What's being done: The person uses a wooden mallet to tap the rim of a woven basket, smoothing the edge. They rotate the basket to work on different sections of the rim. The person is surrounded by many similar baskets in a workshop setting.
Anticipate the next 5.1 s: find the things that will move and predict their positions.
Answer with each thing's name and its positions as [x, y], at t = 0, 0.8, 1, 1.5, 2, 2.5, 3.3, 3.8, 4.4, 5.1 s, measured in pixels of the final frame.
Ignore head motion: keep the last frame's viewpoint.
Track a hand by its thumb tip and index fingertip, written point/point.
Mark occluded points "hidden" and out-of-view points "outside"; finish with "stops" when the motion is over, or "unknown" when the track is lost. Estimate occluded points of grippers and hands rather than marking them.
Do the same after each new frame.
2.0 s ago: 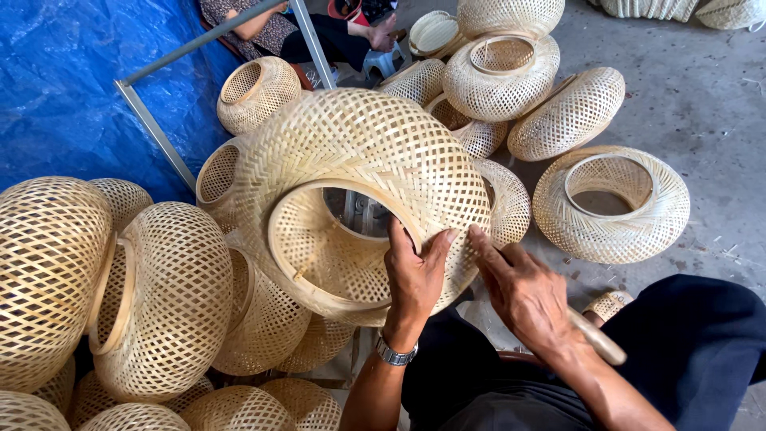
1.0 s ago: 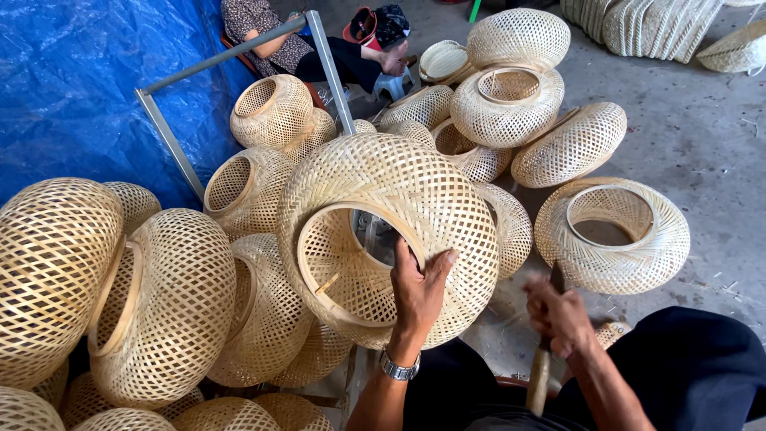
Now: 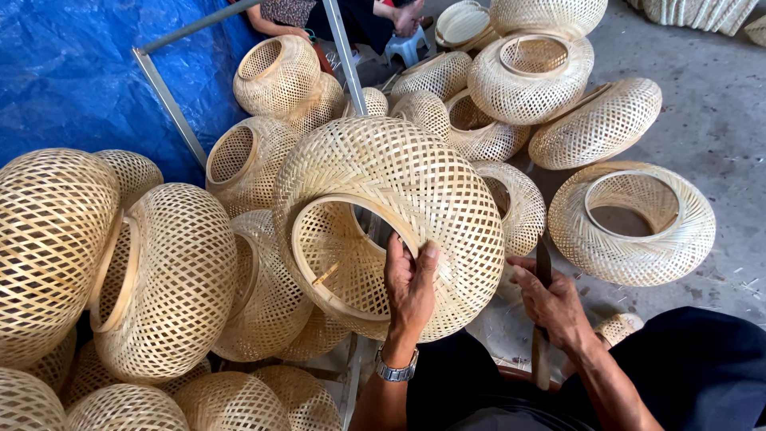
round woven bamboo basket: [389, 227] [422, 199] [460, 186] [480, 202] [494, 233] [511, 265] [427, 214] [401, 244] [368, 235] [355, 222]
knife with wooden handle: [541, 314] [535, 300] [527, 327] [544, 331] [627, 317] [617, 327] [562, 316] [533, 320] [542, 337] [540, 349]
left hand: [429, 247]/[419, 225] [433, 231]/[421, 202] [482, 229]/[461, 189] [465, 176]/[463, 170] [480, 179]/[484, 174] [497, 206]/[504, 202] [493, 252]/[484, 219] [369, 232]/[370, 212] [346, 187]/[347, 177] [357, 182]/[358, 175]
right hand: [520, 272]/[508, 266] [523, 267]/[518, 247] [540, 275]/[516, 282] [550, 282]/[530, 288] [568, 311]/[570, 261] [545, 342]/[548, 292] [523, 303]/[553, 237] [488, 324]/[516, 242] [516, 300]/[529, 289] [530, 318]/[522, 314]

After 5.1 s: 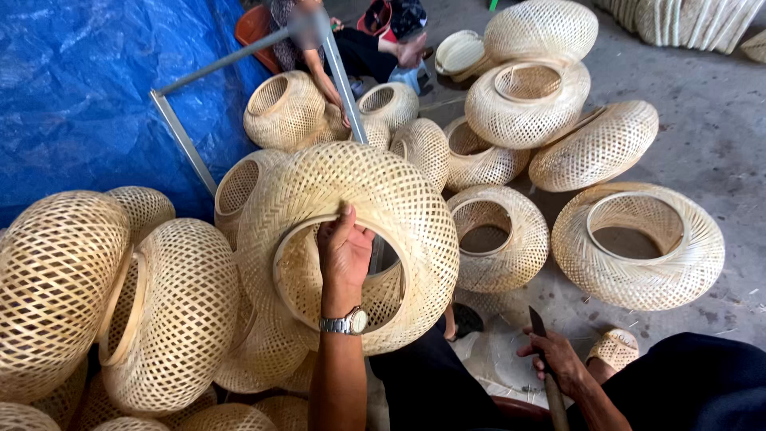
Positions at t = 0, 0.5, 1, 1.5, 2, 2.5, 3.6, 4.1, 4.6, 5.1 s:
round woven bamboo basket: [348, 248] [355, 235] [383, 246] [409, 257] [412, 258] [408, 242] [400, 239] [396, 244] [388, 247] [394, 250]
knife with wooden handle: [547, 369] [545, 348] [542, 296] [528, 305] [521, 304] [561, 302] [543, 314] [524, 322] [533, 312] [528, 307]
left hand: [349, 208]/[350, 201] [333, 204]/[330, 198] [365, 214]/[364, 206] [401, 225]/[400, 216] [404, 228]/[405, 217] [371, 227]/[378, 203] [393, 251]/[391, 221] [404, 264]/[400, 236] [406, 269]/[403, 236] [415, 274]/[408, 265]
right hand: [534, 337]/[527, 332] [527, 317]/[516, 310] [499, 301]/[492, 274] [475, 337]/[459, 282] [472, 338]/[465, 295] [515, 299]/[525, 267] [484, 310]/[493, 289] [468, 316]/[473, 290] [482, 303]/[488, 273] [481, 327]/[504, 234]

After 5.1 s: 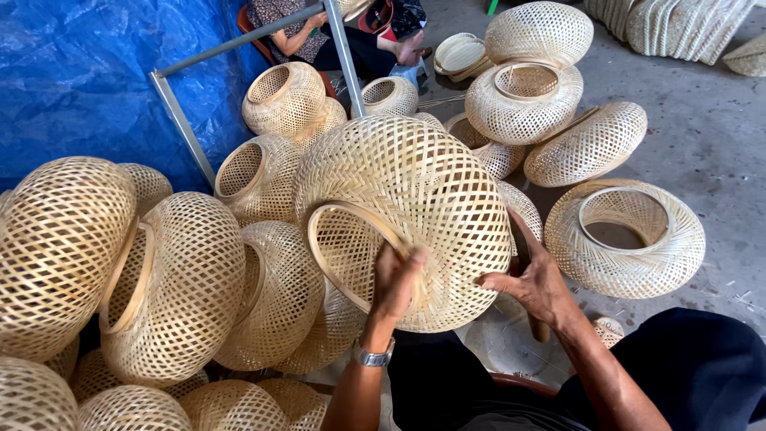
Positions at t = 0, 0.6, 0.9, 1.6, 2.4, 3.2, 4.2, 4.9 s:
round woven bamboo basket: [403, 223] [432, 229] [437, 233] [441, 233] [436, 230] [441, 236] [453, 207] [457, 194]
knife with wooden handle: [528, 275] [566, 277] [551, 277] [541, 274] [565, 257] [537, 287] [591, 318] [563, 355]
left hand: [423, 245]/[415, 239] [423, 230]/[417, 203] [434, 231]/[430, 208] [440, 224]/[440, 201] [433, 219]/[434, 196] [440, 225]/[442, 200] [421, 194]/[423, 172] [426, 195]/[422, 171]
right hand: [486, 290]/[506, 211] [529, 271]/[523, 244] [509, 289]/[489, 259] [516, 298]/[485, 248] [530, 269]/[516, 242] [509, 291]/[488, 257] [567, 282]/[550, 284] [554, 311]/[531, 320]

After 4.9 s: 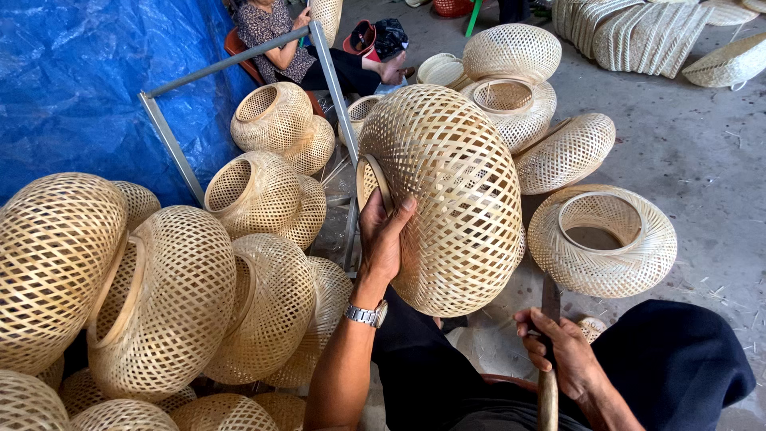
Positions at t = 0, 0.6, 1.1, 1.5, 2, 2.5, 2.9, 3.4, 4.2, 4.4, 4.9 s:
round woven bamboo basket: [439, 200] [445, 204] [475, 220] [488, 235] [480, 244] [482, 253] [498, 258] [503, 264] [498, 254] [496, 248] [493, 244]
knife with wooden handle: [549, 353] [571, 297] [576, 284] [569, 280] [557, 287] [582, 281] [563, 280] [574, 289] [601, 298] [587, 292] [571, 294]
left hand: [410, 202]/[406, 179] [409, 202]/[408, 184] [434, 220]/[431, 203] [461, 245]/[454, 225] [450, 255]/[443, 236] [439, 256]/[441, 238] [455, 251]/[464, 239] [464, 250]/[476, 243] [455, 245]/[464, 232] [461, 254]/[464, 236] [464, 266]/[461, 245]
right hand: [539, 310]/[518, 321] [542, 275]/[532, 268] [540, 274]/[538, 257] [522, 284]/[532, 254] [517, 285]/[524, 260] [551, 275]/[546, 264] [531, 288]/[518, 262] [550, 314]/[527, 271] [563, 288]/[559, 282] [539, 292]/[542, 275] [527, 296]/[532, 271]

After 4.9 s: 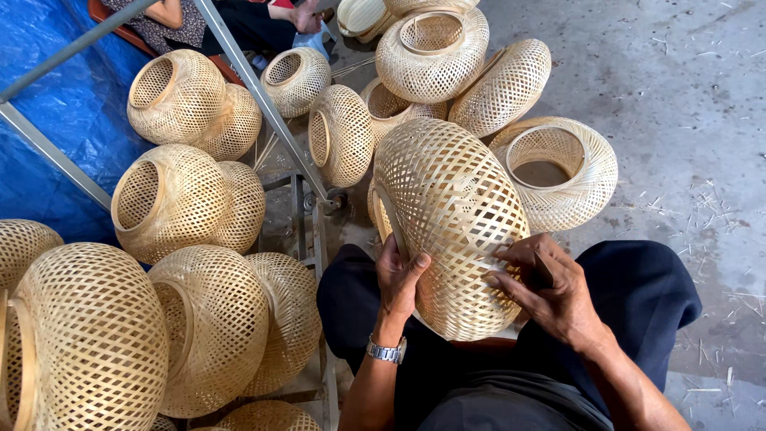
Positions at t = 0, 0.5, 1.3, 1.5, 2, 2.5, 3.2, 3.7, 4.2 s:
round woven bamboo basket: [451, 227] [449, 230] [447, 235] [446, 235] [447, 234] [446, 236] [433, 237] stops
knife with wooden handle: [541, 273] [544, 260] [541, 265] [540, 264] [558, 275] [534, 281] [515, 277] [503, 278] [497, 274]
left hand: [424, 257]/[417, 230] [430, 266]/[423, 237] [426, 270]/[417, 239] [427, 270]/[416, 239] [411, 272]/[409, 238] [433, 273]/[421, 245] [450, 282]/[430, 258] [457, 282]/[437, 259] [461, 284]/[440, 264]
right hand: [495, 282]/[498, 254] [495, 280]/[502, 244] [494, 284]/[510, 249] [494, 283]/[506, 246] [511, 273]/[519, 249] [490, 294]/[501, 259] [477, 287]/[490, 248] [472, 289]/[483, 257] [469, 288]/[479, 253]

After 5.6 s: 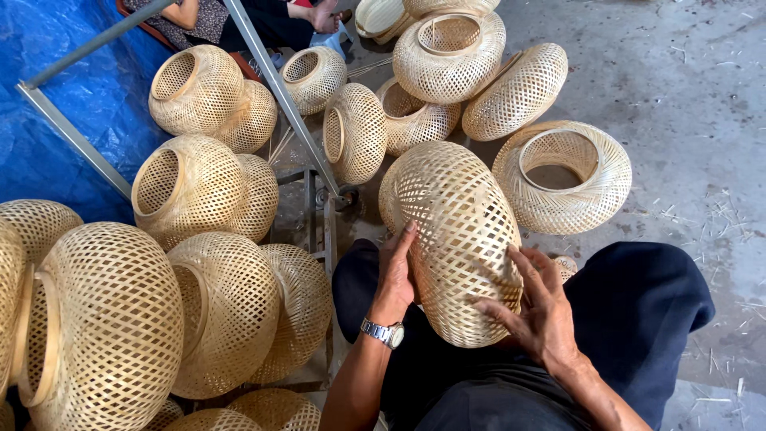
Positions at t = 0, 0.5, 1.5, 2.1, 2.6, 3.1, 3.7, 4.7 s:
round woven bamboo basket: [456, 243] [454, 227] [455, 224] [454, 227] [452, 222] [453, 221] [453, 217] [448, 220]
knife with wooden handle: [529, 299] [534, 293] [538, 278] [542, 276] [546, 283] [542, 298] [540, 287] [536, 288]
left hand: [410, 223]/[419, 223] [395, 229]/[410, 216] [402, 235]/[418, 224] [405, 238]/[416, 224] [403, 239]/[412, 219] [406, 240]/[415, 220] [424, 245]/[422, 230] [434, 253]/[430, 238]
right hand: [483, 309]/[513, 252] [488, 305]/[506, 262] [488, 293]/[509, 250] [490, 295]/[509, 259] [515, 275]/[522, 254] [518, 275]/[521, 255] [497, 285]/[508, 257] [493, 287]/[503, 264]

